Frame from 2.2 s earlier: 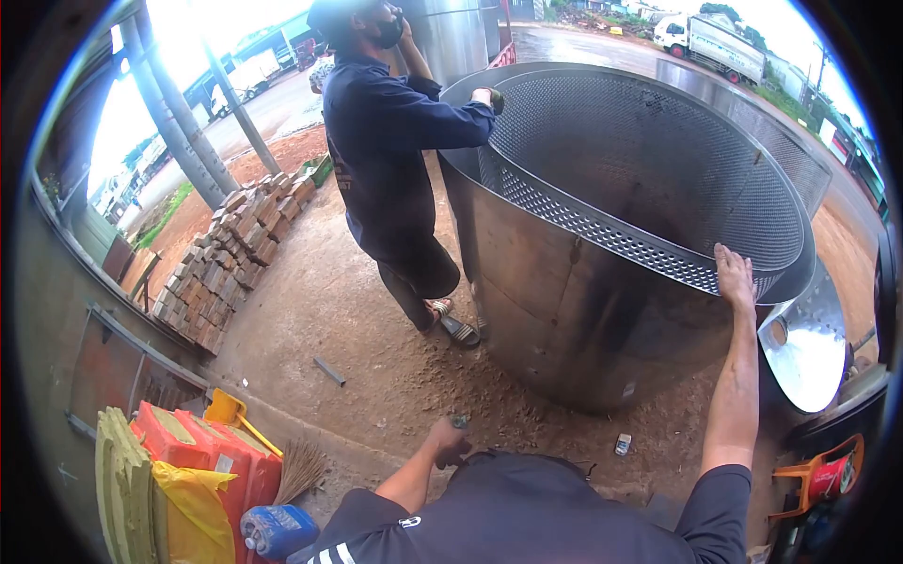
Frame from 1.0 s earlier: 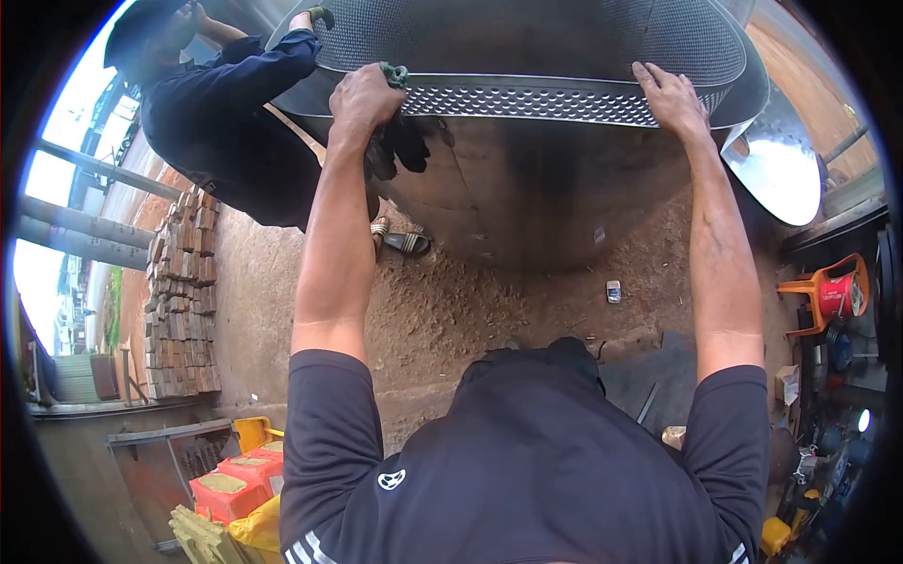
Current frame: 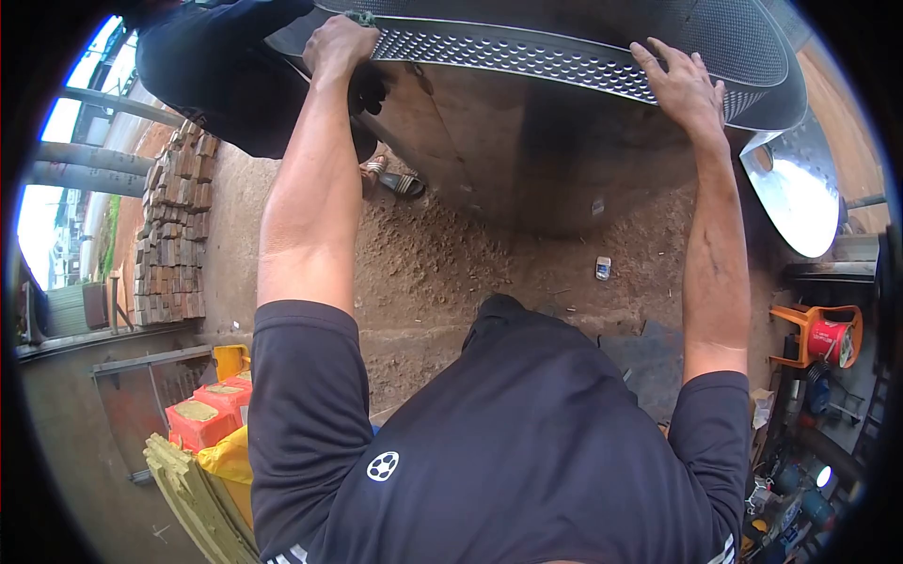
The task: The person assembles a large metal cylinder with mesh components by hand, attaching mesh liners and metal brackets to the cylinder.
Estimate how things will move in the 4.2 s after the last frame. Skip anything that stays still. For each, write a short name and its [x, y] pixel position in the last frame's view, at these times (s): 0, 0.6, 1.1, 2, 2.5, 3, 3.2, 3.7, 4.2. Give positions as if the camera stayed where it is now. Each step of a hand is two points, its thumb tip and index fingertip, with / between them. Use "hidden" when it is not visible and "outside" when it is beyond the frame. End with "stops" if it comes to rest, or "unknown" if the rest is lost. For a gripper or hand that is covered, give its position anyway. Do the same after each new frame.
green work gloves: [367, 54] [366, 55] [365, 50] [363, 27] stops
perforated metal mesh liner: [543, 35] [543, 36] [548, 25] [554, 13] outside outside outside stops
right hand: [637, 52]/[659, 37] [639, 60]/[649, 37] [626, 53]/[640, 34] [627, 53]/[643, 41] stops

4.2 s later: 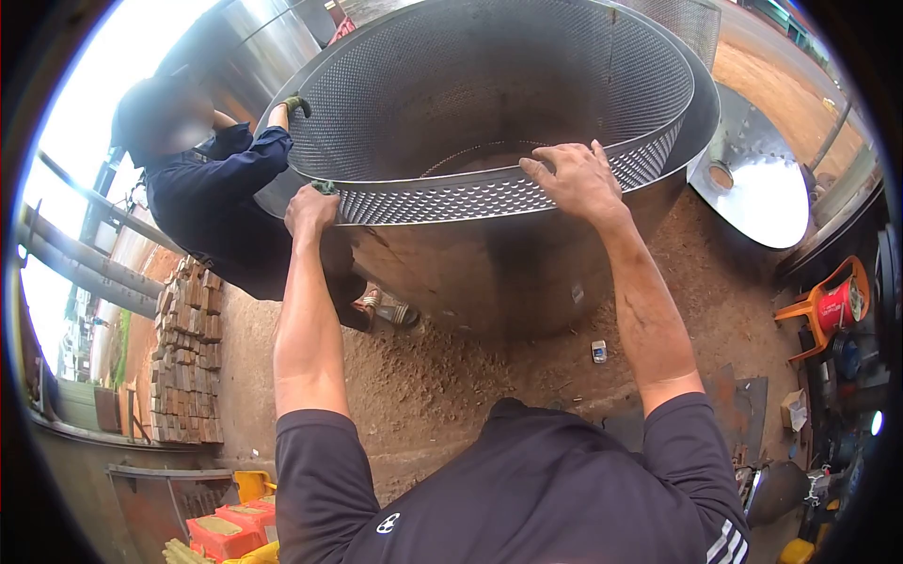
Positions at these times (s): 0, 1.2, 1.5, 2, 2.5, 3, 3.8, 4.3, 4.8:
perforated metal mesh liner: [487, 107] [475, 105] [475, 107] [478, 112] [497, 111] [525, 122] [520, 124] [508, 129] [495, 132]
right hand: [526, 163]/[543, 152] [525, 164]/[542, 154] [525, 164]/[546, 148] [526, 160]/[545, 137] [527, 164]/[544, 143] [540, 157]/[552, 153] [541, 178]/[545, 164] [538, 172]/[545, 160] [531, 166]/[543, 167]

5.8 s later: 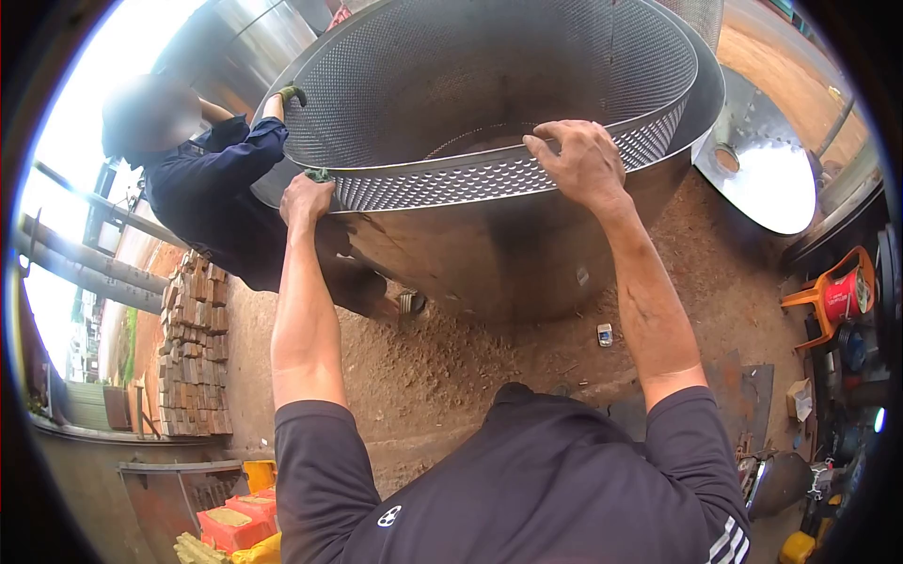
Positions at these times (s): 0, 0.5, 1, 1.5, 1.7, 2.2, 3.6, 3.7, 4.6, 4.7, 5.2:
perforated metal mesh liner: [487, 96] [491, 91] [491, 93] [493, 88] [498, 89] [501, 90] [498, 87] [499, 87] [483, 86] [483, 85] [444, 91]

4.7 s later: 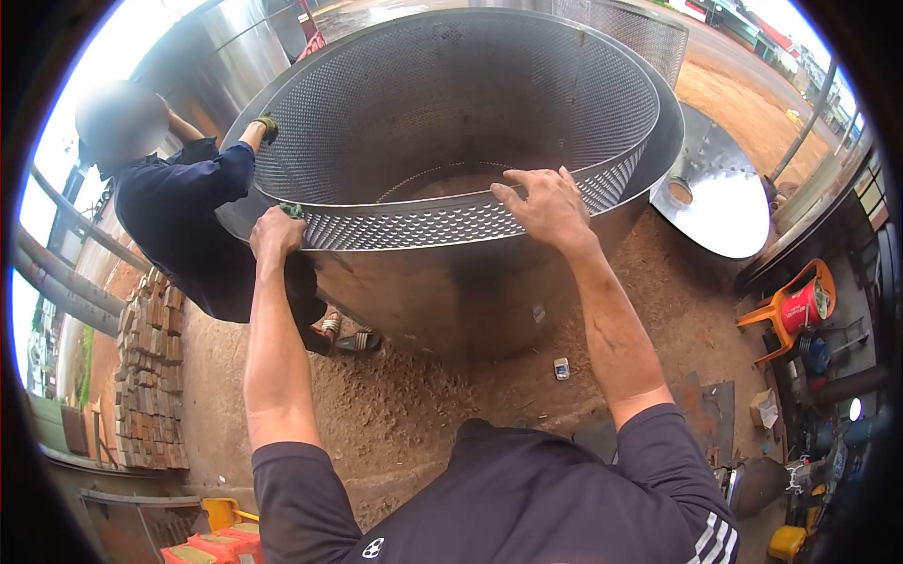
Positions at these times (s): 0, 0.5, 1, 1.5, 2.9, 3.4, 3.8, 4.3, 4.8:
perforated metal mesh liner: [459, 130] [421, 133] [401, 140] [397, 142] [428, 133] [445, 134] [452, 131] [436, 128] [434, 130]

